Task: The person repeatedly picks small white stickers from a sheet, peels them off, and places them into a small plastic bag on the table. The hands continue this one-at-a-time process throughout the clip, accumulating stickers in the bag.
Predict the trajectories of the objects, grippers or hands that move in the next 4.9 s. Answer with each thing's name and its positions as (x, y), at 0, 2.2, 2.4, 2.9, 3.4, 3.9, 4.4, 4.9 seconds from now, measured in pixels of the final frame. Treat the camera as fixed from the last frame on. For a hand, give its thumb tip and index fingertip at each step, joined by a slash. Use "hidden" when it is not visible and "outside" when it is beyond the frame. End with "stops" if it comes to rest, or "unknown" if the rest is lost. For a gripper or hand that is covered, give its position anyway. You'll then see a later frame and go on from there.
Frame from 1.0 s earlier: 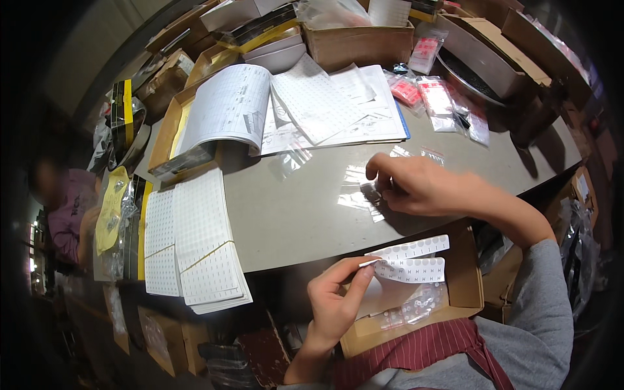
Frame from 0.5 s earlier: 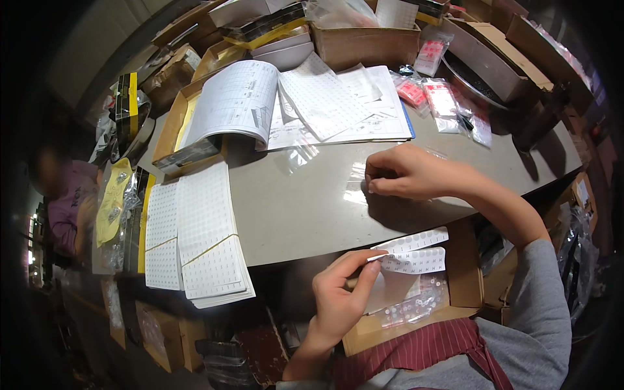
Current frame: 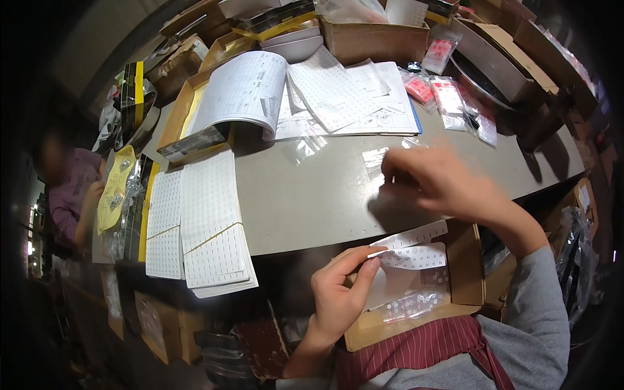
white sticker sheet printed with H: (402, 268) (392, 270) (393, 275) (395, 280) (389, 272) (382, 274) (376, 282) (390, 305)
white sticker sheet printed with I: (411, 236) (397, 238) (397, 237) (399, 237) (401, 237) (396, 241) (391, 253) (404, 277)
small clear plastic bag: hidden (324, 151) (324, 151) (324, 151) (324, 151) (316, 153) (388, 186) (416, 197)
small clear plastic bag: (375, 162) (375, 162) (375, 162) (375, 162) (375, 162) (399, 167) (421, 173) (441, 178)
small clear plastic bag: (378, 183) (378, 183) (378, 183) (378, 183) (386, 193) (393, 203) (399, 211) (434, 207)
left hand: (373, 262)/(376, 251) (367, 253)/(368, 248) (371, 252)/(372, 251) (363, 251)/(370, 247) (359, 252)/(366, 250) (355, 262)/(362, 257) (338, 273)/(345, 264) (337, 300)/(351, 278)
right hand: (398, 196)/(394, 177) (413, 224)/(398, 199) (408, 255)/(388, 235) (402, 243)/(387, 232) (385, 158)/(387, 146) (325, 148)/(318, 140) (402, 211)/(382, 174) (436, 200)/(412, 174)

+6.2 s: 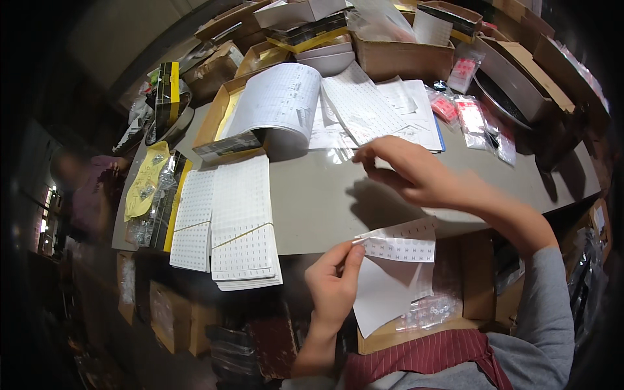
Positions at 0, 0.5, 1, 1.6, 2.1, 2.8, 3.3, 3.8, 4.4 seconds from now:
white sticker sheet printed with H: (392, 271) (389, 283) (419, 273) (420, 278) (418, 296) (388, 280) (409, 263) (420, 261) (410, 279)
white sticker sheet printed with I: (402, 230) (407, 251) (439, 251) hidden hidden (400, 247) (408, 232) (404, 219) (384, 235)
small clear plastic bag: (341, 154) (376, 205) (390, 209) (406, 200) (406, 200) (418, 204) (434, 203) stops
left hand: (360, 251)/(359, 243) (365, 271)/(369, 260) (405, 260)/(412, 253) (399, 265)/(402, 259) (395, 269)/(401, 263) (334, 274)/(344, 258) (367, 261)/(375, 243) (368, 273)/(374, 254) (385, 253)/(382, 248)
right hand: (374, 177)/(366, 164) (408, 210)/(406, 206) (388, 211)/(391, 202) (422, 251)/(417, 239) (421, 253)/(418, 237) (435, 227)/(422, 205) (456, 239)/(433, 208) (463, 218)/(451, 204) (437, 262)/(436, 247)

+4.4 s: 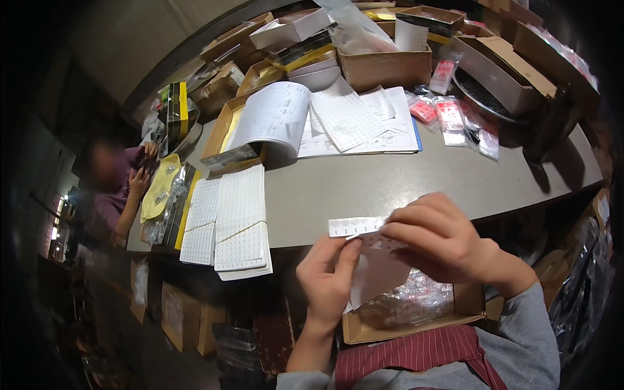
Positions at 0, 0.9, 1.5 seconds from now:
white sticker sheet printed with H: (378, 265) (361, 250) (360, 264)
white sticker sheet printed with I: (355, 227) (344, 200) (361, 217)
small clear plastic bag: (400, 195) (376, 186) (363, 181)
left hand: (356, 243)/(355, 239) (326, 206)/(329, 219) (339, 230)/(340, 230)
right hand: (404, 250)/(396, 233) (351, 173)/(347, 156) (392, 200)/(379, 191)

